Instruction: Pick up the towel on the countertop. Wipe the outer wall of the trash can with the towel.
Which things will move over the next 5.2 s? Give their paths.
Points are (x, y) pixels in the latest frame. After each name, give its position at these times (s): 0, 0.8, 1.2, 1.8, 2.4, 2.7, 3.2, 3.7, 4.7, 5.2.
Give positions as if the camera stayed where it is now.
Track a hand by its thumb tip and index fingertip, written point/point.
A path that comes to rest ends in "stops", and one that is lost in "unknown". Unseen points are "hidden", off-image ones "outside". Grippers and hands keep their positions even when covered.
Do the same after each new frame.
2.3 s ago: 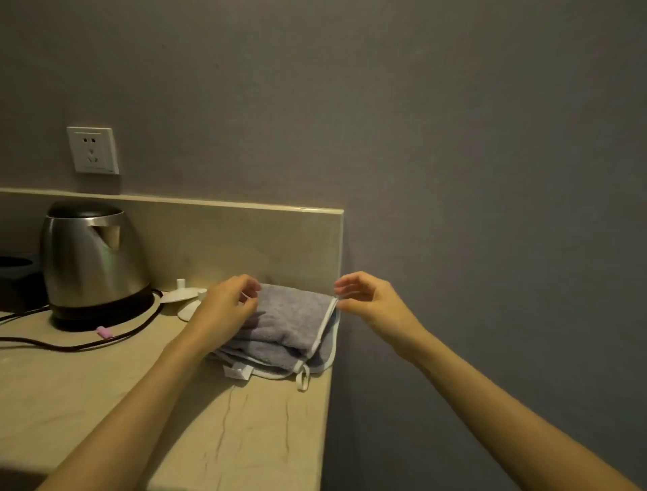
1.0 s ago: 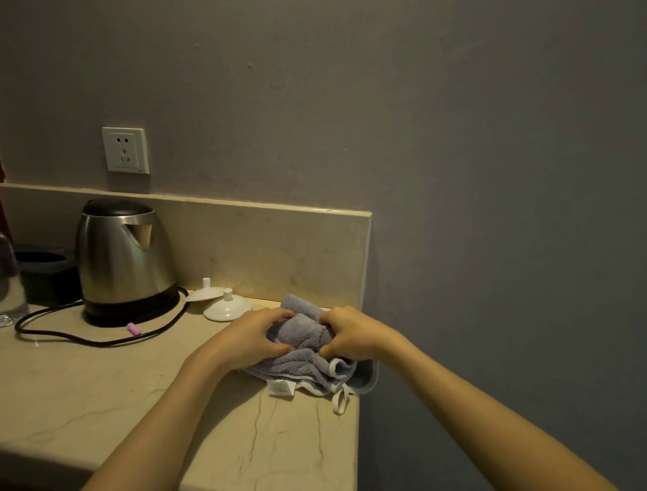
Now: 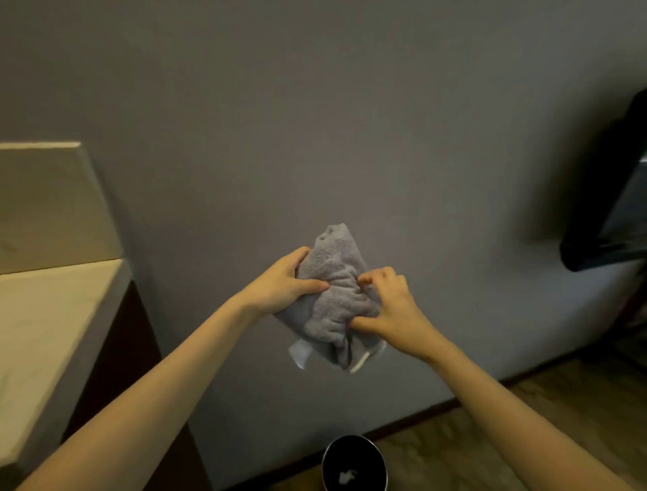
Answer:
gray towel with white trim: (334, 299) (404, 418) (372, 478) outside outside outside outside outside outside outside
black trash can with silver rim: (355, 468) (355, 468) (355, 468) (355, 468) (355, 468) (355, 468) (355, 468) outside outside outside
left hand: (328, 286)/(324, 271) (375, 390)/(378, 395) (354, 444)/(349, 444) outside outside outside outside outside outside/(361, 485) outside
right hand: (349, 320)/(354, 283) (415, 406)/(426, 398) (391, 459)/(409, 442) outside outside outside outside outside outside outside

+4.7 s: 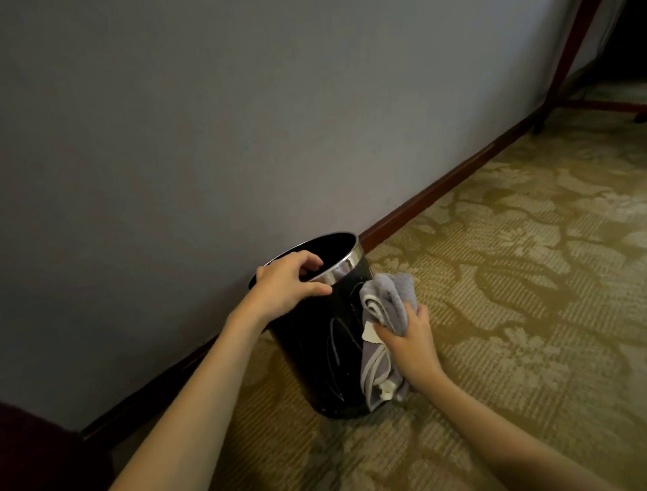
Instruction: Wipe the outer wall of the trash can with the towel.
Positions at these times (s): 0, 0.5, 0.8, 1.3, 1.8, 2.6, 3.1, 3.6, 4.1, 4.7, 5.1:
gray towel with white trim: (387, 334) (380, 331) (383, 328) (450, 324) (414, 378) (384, 334) (381, 350) (385, 351) (377, 360) (391, 342) (386, 350)
black trash can with silver rim: (321, 326) (321, 325) (323, 323) (343, 350) (320, 346) (321, 342) (315, 342) stops
left hand: (331, 288)/(324, 266) (304, 292)/(305, 294) (300, 282)/(296, 296) (329, 264)/(326, 279) (288, 261)/(290, 275) (295, 259)/(297, 274) (286, 260)/(288, 276) stops
right hand: (376, 320)/(383, 304) (370, 315)/(376, 293) (373, 314)/(374, 296) (439, 310)/(446, 286) (407, 366)/(392, 321) (388, 354)/(382, 331) (371, 368)/(370, 353) (373, 381)/(371, 342) (365, 402)/(369, 353) (393, 341)/(388, 320) (384, 340)/(390, 327)

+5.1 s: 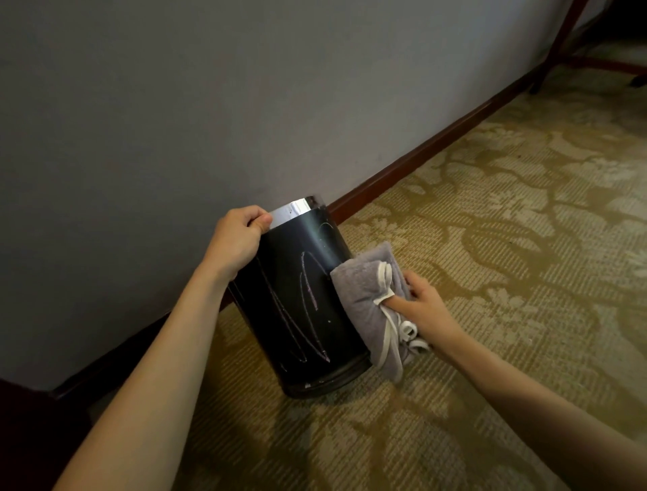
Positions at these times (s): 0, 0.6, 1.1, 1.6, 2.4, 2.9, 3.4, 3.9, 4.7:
gray towel with white trim: (376, 309) (380, 313) (367, 308) (373, 294) (377, 293) (398, 323) (368, 251) (407, 315) (406, 311)
black trash can with silver rim: (295, 301) (301, 300) (296, 300) (300, 301) (304, 301) (307, 301) (321, 303) stops
left hand: (268, 214)/(270, 232) (274, 214)/(277, 230) (268, 212)/(271, 229) (270, 215)/(273, 232) (275, 213)/(277, 229) (277, 214)/(280, 225) (301, 216)/(298, 234) (300, 211)/(291, 231) (311, 212)/(309, 229)
right hand: (375, 298)/(380, 285) (391, 294)/(383, 279) (363, 298)/(376, 276) (374, 278)/(378, 261) (366, 275)/(369, 263) (385, 309)/(393, 303) (361, 235)/(363, 222) (391, 300)/(400, 292) (385, 294)/(393, 283)

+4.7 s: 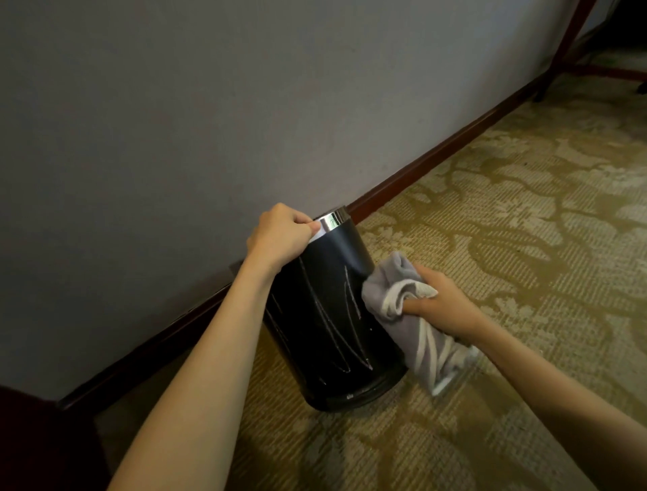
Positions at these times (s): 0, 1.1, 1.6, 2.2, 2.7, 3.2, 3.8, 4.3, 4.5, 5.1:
gray towel with white trim: (412, 322) (385, 261) (418, 312) (424, 331) (358, 282) (408, 334) (395, 303) (361, 276) (382, 289) (385, 263)
black trash can with silver rim: (327, 312) (341, 310) (327, 307) (315, 306) (322, 306) (302, 309) (313, 308) (329, 308) (320, 307) (339, 307)
left hand: (317, 223)/(315, 240) (331, 234)/(334, 245) (316, 218)/(308, 232) (293, 220)/(294, 232) (305, 225)/(294, 240) (271, 227)/(261, 242) (295, 225)/(286, 238) (317, 229)/(309, 230) (311, 222)/(303, 225) (337, 231)/(331, 253)
right hand: (391, 305)/(399, 293) (373, 237)/(373, 222) (396, 296)/(402, 287) (401, 316)/(404, 304) (335, 261)/(338, 242) (385, 316)/(389, 302) (376, 286)/(381, 277) (341, 250)/(343, 229) (367, 268)/(373, 262) (372, 239)/(372, 230)

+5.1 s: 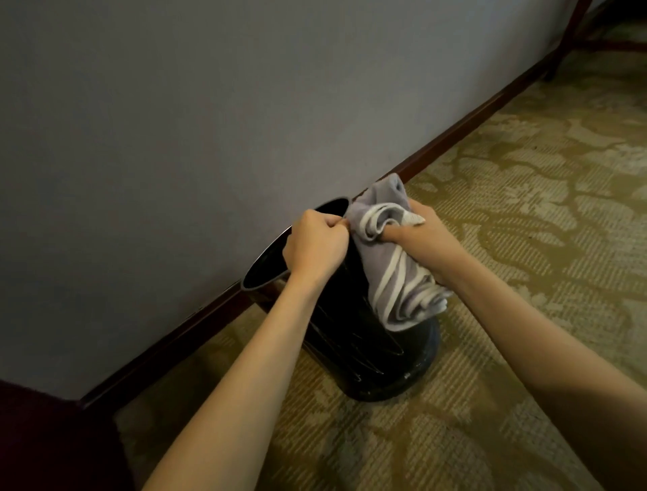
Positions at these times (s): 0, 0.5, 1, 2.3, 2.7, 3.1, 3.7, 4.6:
gray towel with white trim: (392, 255) (445, 328) (429, 285) (427, 309) (427, 305) (436, 301) (433, 291) (441, 313)
black trash can with silver rim: (347, 302) (340, 301) (345, 302) (328, 292) (327, 291) (338, 288) (344, 291) (339, 299)
left hand: (341, 225)/(336, 248) (328, 216)/(334, 228) (349, 220)/(337, 247) (292, 213)/(293, 243) (261, 258)/(271, 260) (279, 249)/(283, 259) (310, 239)/(314, 233) (285, 265)/(295, 258)
right hand: (377, 232)/(378, 223) (429, 304)/(438, 299) (412, 263)/(415, 262) (415, 279)/(421, 266) (411, 275)/(423, 261) (422, 274)/(432, 264) (420, 267)/(424, 252) (425, 285)/(439, 268)

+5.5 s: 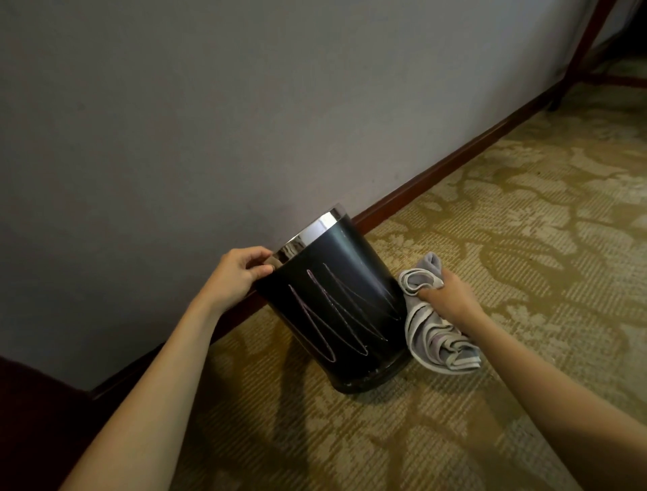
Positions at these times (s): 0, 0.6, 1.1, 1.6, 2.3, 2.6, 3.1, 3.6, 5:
gray towel with white trim: (432, 319) (377, 262) (416, 299) (453, 336) (411, 309) (434, 325) (399, 298) (410, 316) (447, 308)
black trash can with silver rim: (337, 301) (346, 301) (343, 299) (338, 297) (341, 292) (340, 292) (349, 289) (342, 287) (351, 295)
left hand: (269, 268)/(284, 265) (280, 268)/(295, 264) (287, 264)/(303, 261) (280, 259)/(292, 259) (295, 253)/(303, 247) (285, 258)/(297, 255) (311, 248)/(321, 245) (301, 251)/(311, 245) (292, 263)/(307, 261)
right hand: (420, 292)/(428, 284) (369, 238)/(372, 228) (400, 275)/(403, 261) (426, 313)/(425, 300) (397, 284)/(397, 264) (417, 296)/(416, 281) (381, 271)/(387, 251) (393, 287)/(399, 270) (434, 282)/(438, 272)

